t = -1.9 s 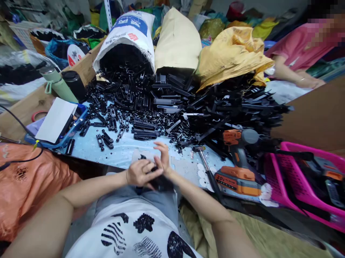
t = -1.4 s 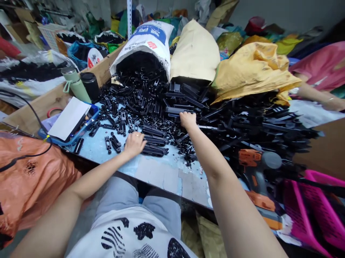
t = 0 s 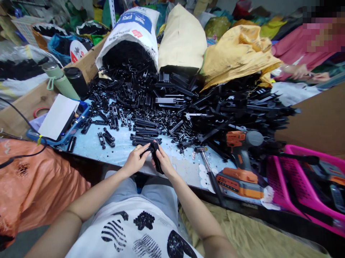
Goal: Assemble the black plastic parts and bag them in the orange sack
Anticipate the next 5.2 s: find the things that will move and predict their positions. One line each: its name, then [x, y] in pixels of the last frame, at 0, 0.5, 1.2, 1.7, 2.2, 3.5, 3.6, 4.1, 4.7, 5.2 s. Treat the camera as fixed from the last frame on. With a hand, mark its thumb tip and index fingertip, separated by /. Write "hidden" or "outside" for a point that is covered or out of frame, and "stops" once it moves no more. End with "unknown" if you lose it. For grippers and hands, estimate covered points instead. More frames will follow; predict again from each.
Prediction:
black slotted plastic bar: [157, 158] [160, 158] [150, 161] [155, 162] [163, 166] outside outside [183, 161] [163, 161] [155, 159]
short black plastic link: [146, 150] [150, 147] [144, 153] [148, 155] [147, 164] hidden hidden hidden hidden hidden
short black plastic link: hidden hidden hidden hidden hidden hidden hidden hidden [118, 121] [147, 151]
left hand: [148, 152]/[151, 145] [150, 147]/[154, 140] [145, 139]/[148, 133] [141, 139]/[145, 139] [149, 167]/[149, 164] [149, 167]/[150, 160] [147, 167]/[148, 160] [122, 136]/[119, 130] [122, 124]/[121, 122] [147, 153]/[150, 149]
right hand: [157, 149]/[155, 140] [161, 150]/[158, 141] [151, 163]/[147, 153] [150, 154]/[150, 151] [153, 171]/[155, 162] outside outside [175, 165]/[180, 154] [163, 149]/[160, 144] [155, 148]/[153, 139]

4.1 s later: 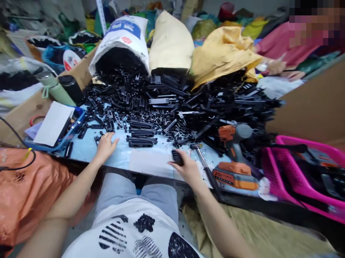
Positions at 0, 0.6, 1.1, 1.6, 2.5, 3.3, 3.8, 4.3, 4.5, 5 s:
black slotted plastic bar: [178, 158] [159, 159] [151, 158] [155, 157] [153, 147] [154, 151] [155, 153] [152, 156] [151, 155] [156, 155]
short black plastic link: hidden [113, 124] [143, 151] [142, 149] [147, 147] [144, 152] [145, 155] [143, 161] [145, 158] [147, 155]
left hand: [118, 138]/[115, 133] [117, 126]/[117, 125] [143, 153]/[145, 149] [144, 150]/[147, 141] [147, 149]/[150, 139] [145, 154]/[147, 146] [147, 160]/[149, 148] [140, 149]/[145, 166] [143, 149]/[146, 165] [149, 159]/[150, 151]
right hand: [170, 163]/[174, 151] [158, 148]/[156, 143] [150, 147]/[148, 139] [153, 146]/[151, 138] [152, 149]/[152, 135] [151, 154]/[151, 140] [152, 160]/[152, 144] [150, 161]/[148, 145] [151, 159]/[150, 144] [155, 155]/[153, 144]

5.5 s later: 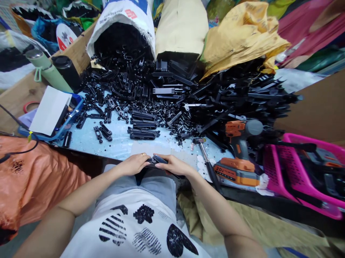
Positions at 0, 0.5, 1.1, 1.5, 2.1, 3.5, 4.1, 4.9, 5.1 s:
black slotted plastic bar: [161, 160] [157, 165] [157, 173] [162, 162] [152, 153] [153, 148] [150, 153] [140, 151] [139, 150]
short black plastic link: [151, 161] [150, 165] [151, 173] [152, 163] [148, 152] [149, 144] hidden hidden hidden
long black forked plastic bar: hidden hidden hidden hidden hidden hidden [185, 134] [168, 158] [168, 157]
left hand: [149, 163]/[151, 161] [150, 168]/[151, 168] [151, 175]/[150, 177] [151, 165]/[151, 163] [147, 155]/[147, 143] [149, 146]/[152, 139] [146, 152]/[151, 149] [156, 164]/[153, 148] [155, 164]/[153, 149]
right hand: [157, 165]/[152, 158] [151, 168]/[156, 164] [152, 180]/[158, 174] [158, 169]/[156, 162] [155, 157]/[156, 140] [151, 154]/[152, 138] [192, 133]/[188, 131] [158, 160]/[162, 159] [157, 161]/[160, 159]

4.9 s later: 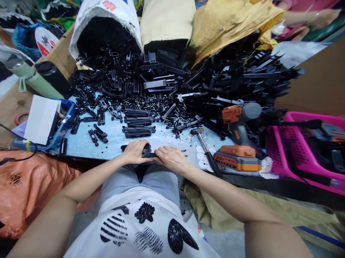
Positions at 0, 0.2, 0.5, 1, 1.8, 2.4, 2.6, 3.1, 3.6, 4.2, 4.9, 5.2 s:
black slotted plastic bar: [136, 149] [135, 149] [136, 144] [133, 146] [132, 146] [132, 146] [132, 146] [132, 146] [132, 146] [132, 146] [130, 149] [130, 153]
long black forked plastic bar: [164, 153] [164, 152] [158, 149] [155, 151] [161, 151] [159, 150] [159, 149] [157, 148] [157, 148] [159, 150] [158, 154] [153, 158]
small mallet with black grip: [208, 152] [208, 152] [208, 152] [208, 152] [204, 151] [186, 155] [176, 155] [176, 155] [172, 157] [207, 151] [203, 152] [206, 156]
left hand: [153, 161]/[149, 145] [152, 160]/[149, 145] [149, 140]/[149, 134] [169, 174]/[171, 159] [173, 170]/[172, 151] [172, 169]/[169, 150] [167, 155]/[171, 147] [170, 154]/[171, 152] [172, 160]/[173, 153] [174, 175]/[173, 152] [138, 144]/[136, 136] [141, 162]/[140, 147]
right hand: [154, 157]/[158, 155] [153, 158]/[157, 155] [153, 150]/[155, 150] [151, 151]/[155, 151] [200, 146]/[204, 140] [185, 148]/[182, 152] [175, 149]/[177, 156] [174, 151]/[176, 159] [169, 154]/[172, 163] [188, 158]/[176, 163] [196, 145]/[201, 147] [150, 160]/[154, 155]

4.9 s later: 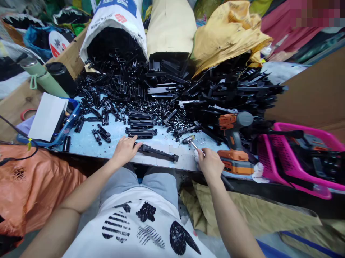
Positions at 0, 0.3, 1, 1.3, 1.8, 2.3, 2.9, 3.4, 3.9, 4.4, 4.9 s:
black slotted plastic bar: [137, 147] [136, 151] [139, 148] [139, 148] [154, 149] [154, 149] [148, 149] [144, 150] [149, 149] [152, 151] [157, 168]
short black plastic link: hidden hidden hidden hidden hidden [142, 157] [142, 158] hidden hidden hidden [146, 174]
long black forked plastic bar: [161, 154] [155, 158] [162, 152] [161, 150] [170, 156] [168, 155] [171, 154] [172, 156] [171, 156] [168, 156] [168, 176]
left hand: [143, 144]/[139, 137] [144, 161]/[143, 147] [152, 155]/[150, 144] [154, 155]/[151, 144] [169, 133]/[171, 133] [135, 140]/[134, 140] [140, 147]/[138, 146] unknown
right hand: [195, 148]/[200, 150] [152, 161]/[156, 156] [161, 153]/[163, 150] [162, 152]/[165, 148] [178, 148]/[178, 146] [174, 143]/[171, 141] [155, 150]/[155, 145] [140, 153]/[136, 147] [142, 162]/[145, 162] [162, 158]/[169, 150] [171, 182]/[178, 175]

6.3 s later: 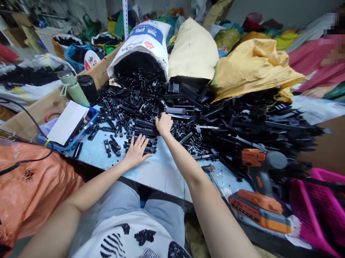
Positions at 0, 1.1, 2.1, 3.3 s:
black slotted plastic bar: [161, 117] [160, 167] [165, 174] [157, 178]
short black plastic link: hidden [120, 146] [153, 165] hidden
left hand: [151, 153]/[148, 139] [124, 147]/[121, 144] [156, 167]/[159, 159] [153, 174]/[162, 167]
right hand: [155, 118]/[159, 116] [159, 173]/[159, 163] [166, 163]/[161, 152] [181, 141]/[193, 134]

